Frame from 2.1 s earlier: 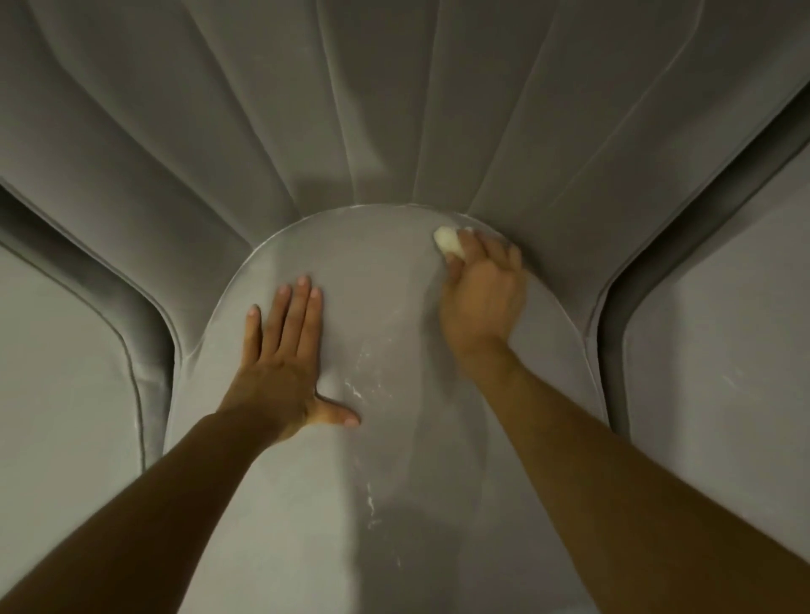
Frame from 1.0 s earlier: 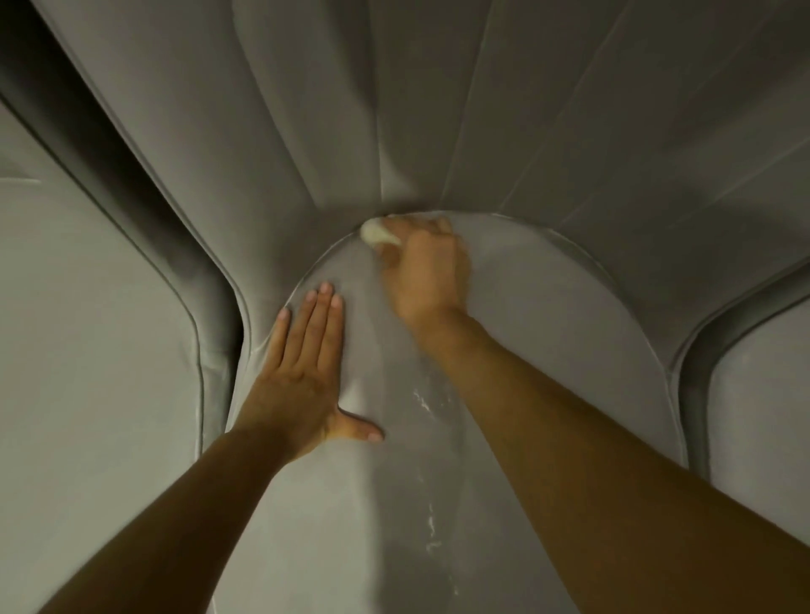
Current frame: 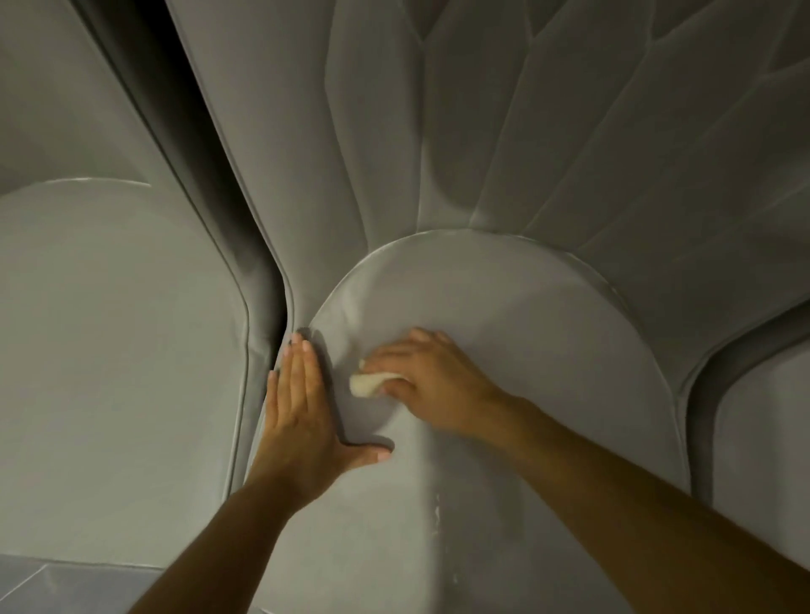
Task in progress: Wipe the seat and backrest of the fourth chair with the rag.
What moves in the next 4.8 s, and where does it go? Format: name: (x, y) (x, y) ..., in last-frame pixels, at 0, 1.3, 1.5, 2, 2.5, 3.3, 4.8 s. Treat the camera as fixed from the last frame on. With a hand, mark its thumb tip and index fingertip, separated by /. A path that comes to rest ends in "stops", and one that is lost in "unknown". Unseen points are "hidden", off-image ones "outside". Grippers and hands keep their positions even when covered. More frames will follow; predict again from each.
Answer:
pale cream rag: (371, 384) (561, 313) (501, 336) (478, 246) (423, 452) (461, 452) (512, 515)
left hand: (406, 451)/(298, 330) (425, 501)/(377, 365) (429, 500)/(379, 361) (433, 485)/(385, 345) (441, 510)/(374, 367) (424, 589)/(362, 452) outside/(393, 483)
right hand: (378, 382)/(360, 365) (558, 317)/(569, 293) (508, 350)/(505, 328) (482, 252)/(477, 229) (435, 463)/(417, 438) (465, 473)/(484, 433) (507, 532)/(530, 482)

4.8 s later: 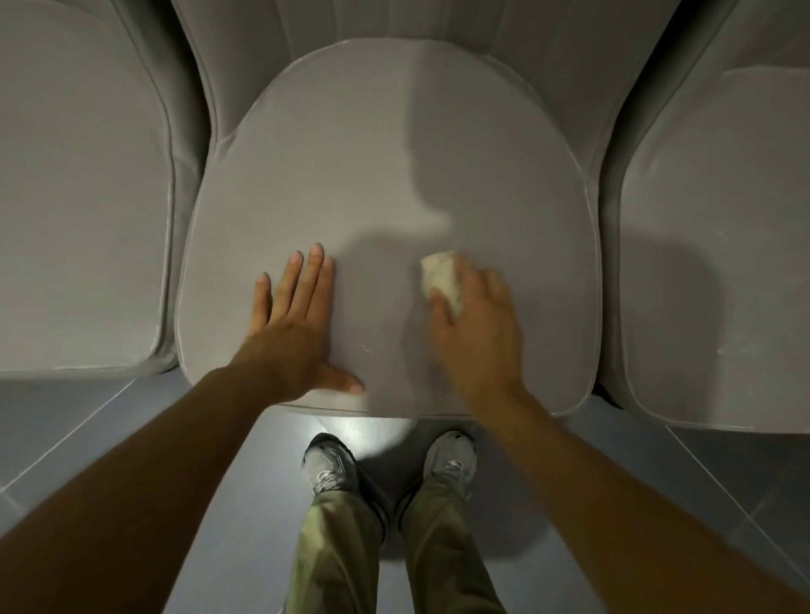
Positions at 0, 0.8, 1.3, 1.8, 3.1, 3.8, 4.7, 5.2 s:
pale cream rag: (440, 276) (415, 295) (405, 246) (424, 214) outside outside outside outside
left hand: (375, 392)/(325, 250) (304, 402)/(239, 270) (241, 401)/(187, 266) (261, 390)/(175, 267) (261, 120)/outside (279, 121)/outside outside outside
right hand: (435, 286)/(456, 248) (408, 300)/(438, 285) (391, 251)/(432, 231) (416, 210)/(456, 196) outside outside outside outside

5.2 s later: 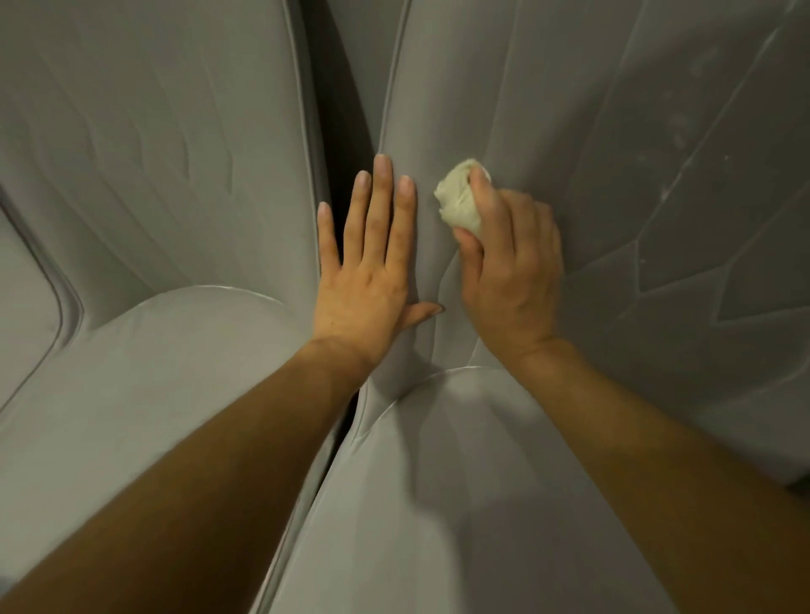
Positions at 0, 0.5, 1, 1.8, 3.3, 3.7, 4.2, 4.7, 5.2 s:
pale cream rag: (461, 199) (481, 111) outside (543, 47) (505, 152) (567, 136) (515, 215) (469, 312) (465, 341)
left hand: (445, 304)/(397, 175) (480, 239)/(428, 53) (505, 195)/outside (503, 209)/outside (468, 271)/(460, 69) (469, 291)/(445, 117) (444, 316)/(418, 189) (421, 356)/(402, 270) (420, 366)/(416, 298)
right hand: (465, 208)/(480, 170) (488, 125)/(509, 77) (522, 35)/outside (562, 69)/(575, 6) (516, 171)/(520, 128) (555, 128)/(594, 96) (530, 192)/(553, 187) (484, 288)/(505, 291) (469, 328)/(486, 324)

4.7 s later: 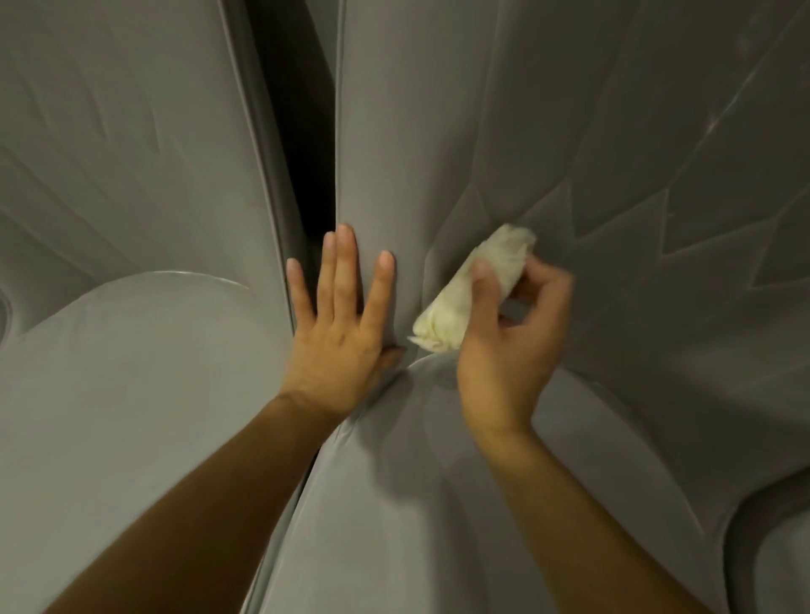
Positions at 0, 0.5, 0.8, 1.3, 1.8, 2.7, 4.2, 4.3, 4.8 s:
pale cream rag: (467, 289) (461, 321) (465, 287) (452, 297) (510, 271) (532, 288) outside outside hidden
left hand: (411, 341)/(383, 241) (410, 350)/(402, 275) (409, 348)/(398, 284) (415, 356)/(395, 304) (402, 313)/(442, 253) (424, 288)/(489, 224) (599, 133)/outside (638, 100)/outside (730, 57)/outside
right hand: (484, 259)/(511, 262) (464, 306)/(483, 300) (459, 286)/(481, 272) (450, 293)/(466, 287) (507, 271)/(532, 252) (528, 295)/(542, 279) outside outside unknown

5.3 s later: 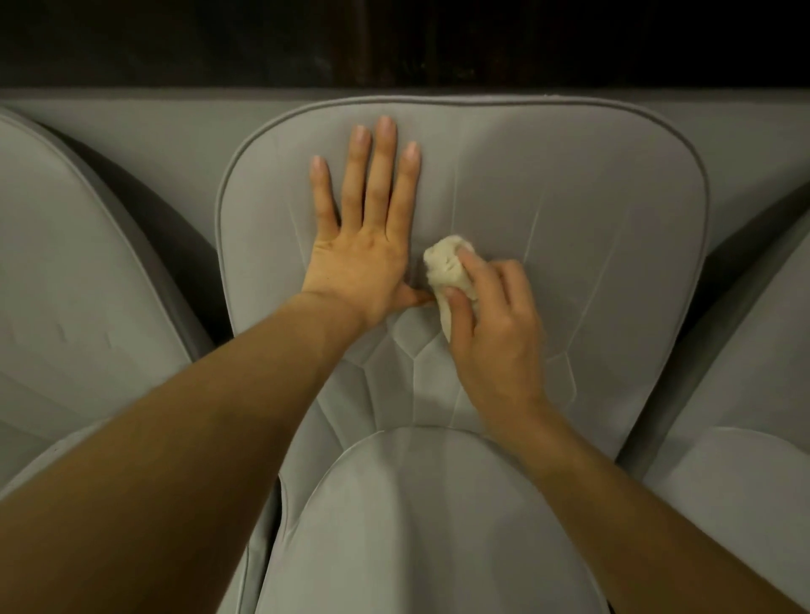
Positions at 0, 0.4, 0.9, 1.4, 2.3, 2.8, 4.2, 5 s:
pale cream rag: (448, 272) (467, 282) (431, 324) (410, 376) (453, 397) (483, 366) (570, 157) (603, 186)
left hand: (448, 282)/(402, 137) (423, 322)/(406, 195) (393, 403)/(372, 312) (366, 407)/(376, 362) (384, 399)/(415, 357) (404, 358)/(465, 319) (485, 284)/(471, 141) (464, 340)/(478, 204)
right hand: (456, 276)/(464, 244) (468, 288)/(481, 271) (431, 325)/(443, 312) (408, 372)/(419, 363) (452, 407)/(458, 391) (484, 387)/(491, 367) (566, 172)/(594, 132) (603, 206)/(631, 169)

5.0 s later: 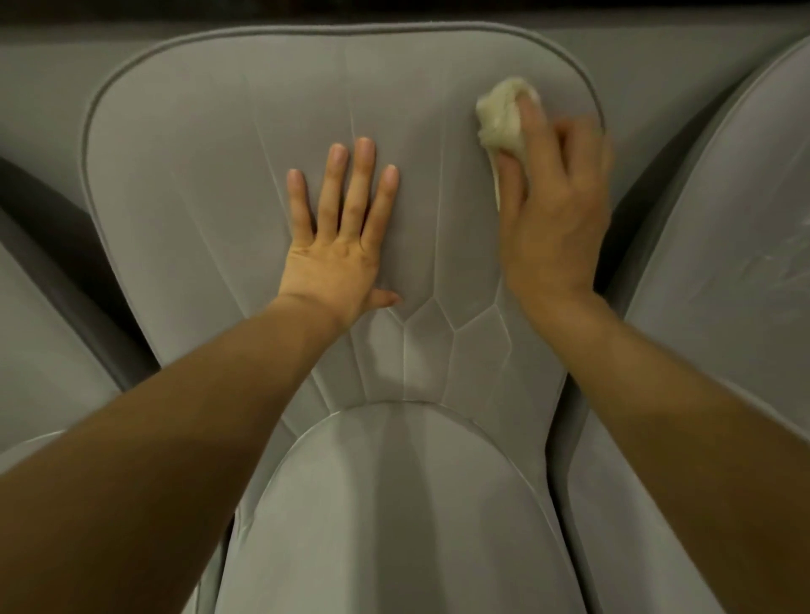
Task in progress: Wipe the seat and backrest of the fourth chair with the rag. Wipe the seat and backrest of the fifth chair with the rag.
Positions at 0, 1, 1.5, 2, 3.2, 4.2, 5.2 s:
pale cream rag: (504, 122) (449, 279) (426, 343) (439, 384) (523, 262) (512, 309) (714, 481)
left hand: (397, 303)/(381, 150) (392, 353)/(380, 251) (402, 382)/(382, 328) (400, 405)/(392, 345) (460, 330)/(432, 256) (462, 370)/(443, 307) (673, 567)/(629, 468)
right hand: (506, 142)/(528, 101) (450, 289)/(467, 257) (427, 352)/(440, 328) (436, 390)/(446, 361) (526, 271)/(547, 239) (507, 325)/(522, 298) (701, 459)/(702, 467)

